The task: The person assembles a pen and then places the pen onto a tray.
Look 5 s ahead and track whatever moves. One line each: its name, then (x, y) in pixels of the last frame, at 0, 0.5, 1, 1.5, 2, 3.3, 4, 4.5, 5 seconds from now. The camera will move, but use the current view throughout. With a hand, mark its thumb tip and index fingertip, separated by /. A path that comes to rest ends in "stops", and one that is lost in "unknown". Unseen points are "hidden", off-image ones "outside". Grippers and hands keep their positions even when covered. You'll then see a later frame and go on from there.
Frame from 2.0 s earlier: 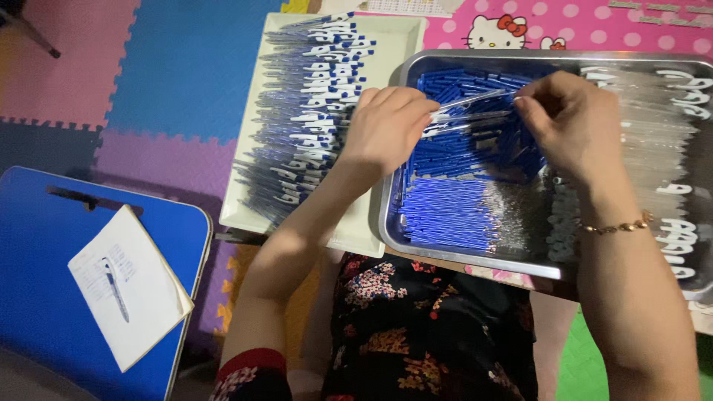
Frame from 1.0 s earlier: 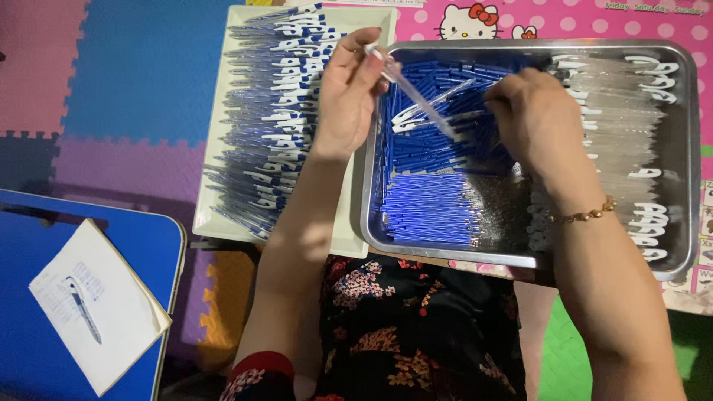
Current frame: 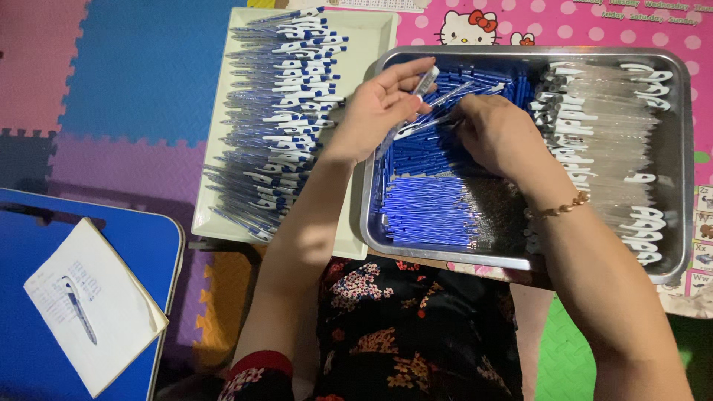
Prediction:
clear pen barrel with white clip: (405, 111) (423, 122) (429, 122) (429, 116) (420, 105) (429, 128) (421, 111) (421, 106) (431, 119)
left hand: (419, 103)/(431, 63) (439, 119)/(449, 95) (442, 122)/(452, 100) (439, 118)/(450, 85) (429, 101)/(436, 73) (446, 123)/(454, 106) (432, 103)/(437, 87) (432, 101)/(434, 83) (445, 120)/(451, 101)
right hand: (466, 130)/(459, 115) (486, 90)/(481, 85) (479, 99)/(474, 90) (477, 107)/(476, 107) (435, 204)/(436, 199) (496, 75)/(535, 52) (427, 159)/(433, 149) (430, 160)/(432, 149) (495, 87)/(521, 46)

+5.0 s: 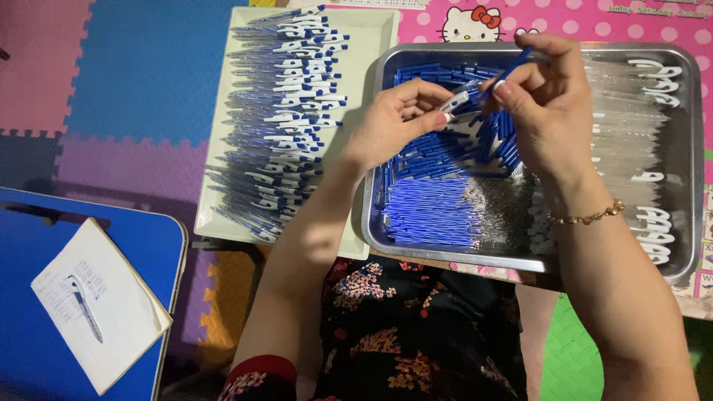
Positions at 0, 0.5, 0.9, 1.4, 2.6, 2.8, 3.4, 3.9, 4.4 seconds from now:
clear pen barrel with white clip: (432, 118) (434, 119) (446, 116) (446, 119) (443, 127) (443, 127) (445, 128) (447, 125) (400, 101)
blue pen plunger tube: (505, 74) (490, 83) (500, 78) (487, 86) (481, 93) (482, 95) (485, 96) (486, 91) hidden
left hand: (447, 118)/(453, 99) (448, 120)/(454, 100) (445, 127)/(466, 89) (445, 126)/(465, 91) (444, 133)/(466, 100) (442, 135)/(465, 101) (443, 137)/(466, 104) (444, 134)/(466, 99) (401, 100)/(420, 93)
right hand: (497, 85)/(524, 42) (489, 82)/(503, 68) (504, 71)/(516, 66) (490, 81)/(505, 78) (482, 93)/(489, 92) (480, 96)/(486, 94) (486, 98)/(493, 98) (486, 91)/(492, 91) (525, 61)/(524, 72)

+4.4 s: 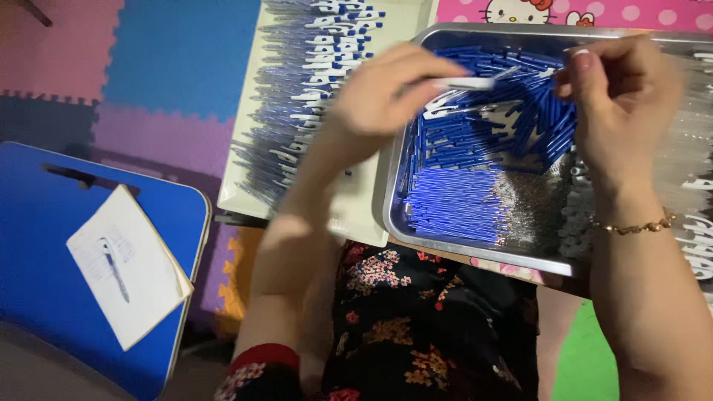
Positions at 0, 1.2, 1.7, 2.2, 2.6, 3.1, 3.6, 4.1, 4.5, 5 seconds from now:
clear pen barrel with white clip: hidden (466, 111) (497, 72) (449, 93) (460, 94) (455, 88) (462, 107) (475, 116) (475, 117) (476, 111)
left hand: (438, 83)/(460, 76) (343, 98)/(347, 74) (456, 63)/(456, 66) (464, 91)/(466, 52) (472, 94)/(482, 68) (462, 84)/(479, 63) (471, 108)/(492, 83) (476, 121)/(497, 90) (476, 122)/(502, 93) (472, 120)/(496, 90)
right hand: (580, 47)/(577, 59) (505, 107)/(505, 94) (522, 105)/(524, 99) (539, 127)/(541, 127) (507, 175)/(511, 172) (479, 190)/(471, 190) (516, 115)/(520, 111) (585, 57)/(611, 48) (562, 61)/(667, 4) (520, 160)/(524, 156)

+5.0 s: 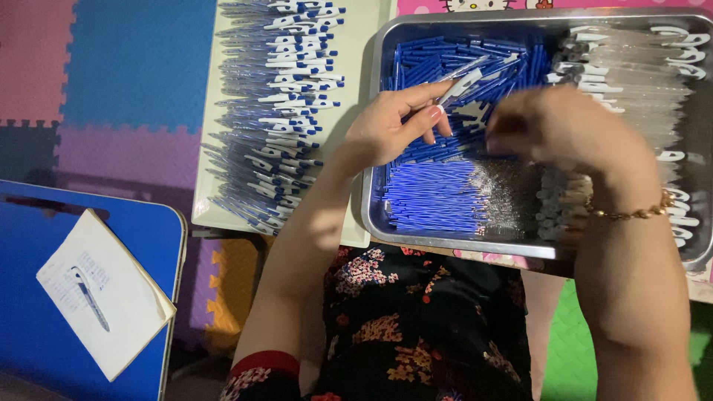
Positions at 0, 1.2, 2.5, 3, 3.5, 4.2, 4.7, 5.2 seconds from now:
clear pen barrel with white clip: (441, 102) (442, 108) (408, 71) (415, 77) (438, 105) (440, 108) stops
blue pen plunger tube: hidden hidden hidden hidden (517, 50) (484, 70) (475, 77) (474, 79)
left hand: (438, 112)/(459, 80) (441, 114)/(463, 84) (410, 75)/(423, 49) (415, 81)/(431, 47) (435, 110)/(458, 82) (435, 110)/(457, 86) (441, 114)/(463, 92) (441, 115)/(460, 93)
right hand: (490, 148)/(494, 143) (494, 73)/(493, 73) (441, 143)/(437, 127) (471, 100)/(463, 55) (515, 53)/(543, 19) (487, 66)/(486, 56) (475, 79)/(481, 64) (472, 87)/(477, 73)

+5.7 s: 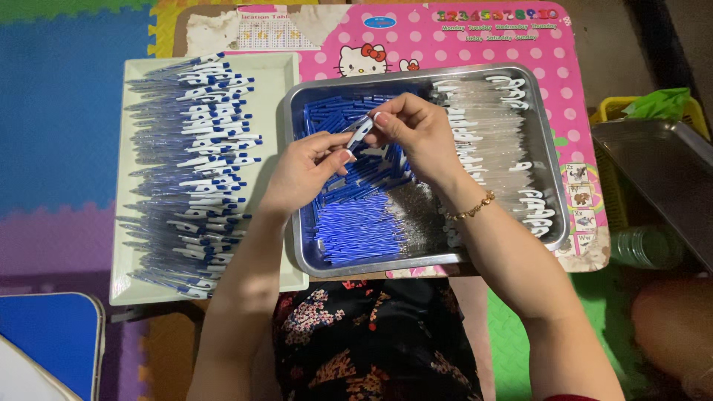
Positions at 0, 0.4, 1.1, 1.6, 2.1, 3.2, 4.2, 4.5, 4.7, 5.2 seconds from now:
blue pen plunger tube: (372, 116) (377, 114) (385, 110) stops
right hand: (376, 115)/(373, 113) (384, 107)/(381, 106) (388, 107)/(389, 104) (385, 115)/(384, 109) (384, 120)/(381, 115) (386, 117)/(385, 112) (388, 115)/(395, 114) (388, 115)/(389, 110) (386, 117)/(389, 102) (384, 118)/(387, 111)

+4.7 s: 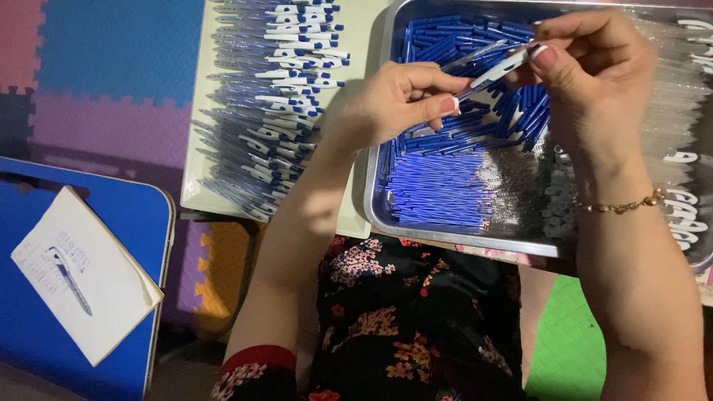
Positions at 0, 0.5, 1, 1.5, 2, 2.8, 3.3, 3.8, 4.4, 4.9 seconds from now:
clear pen barrel with white clip: (469, 90) (468, 91) (468, 88) (470, 86) (471, 84) (454, 102) (457, 100) (462, 95) (459, 100) (460, 103)
blue pen plunger tube: (531, 48) (528, 50) (525, 47) (530, 43) (531, 41) (504, 59) (504, 58) (507, 42) (500, 46) (501, 51)
left hand: (453, 103)/(471, 83) (453, 105)/(471, 85) (453, 104)/(469, 82) (454, 101)/(472, 81) (455, 99)/(471, 79) (462, 98)/(472, 95) (464, 99)/(465, 97) (456, 104)/(474, 80) (459, 95)/(471, 104) (464, 100)/(468, 103)
right hand: (535, 52)/(543, 31) (529, 54)/(533, 44) (516, 54)/(527, 47) (535, 45)/(533, 45) (537, 37)/(537, 44) (504, 62)/(508, 55) (494, 71)/(504, 56) (489, 69)/(509, 42) (484, 76)/(503, 44) (486, 79)/(503, 51)

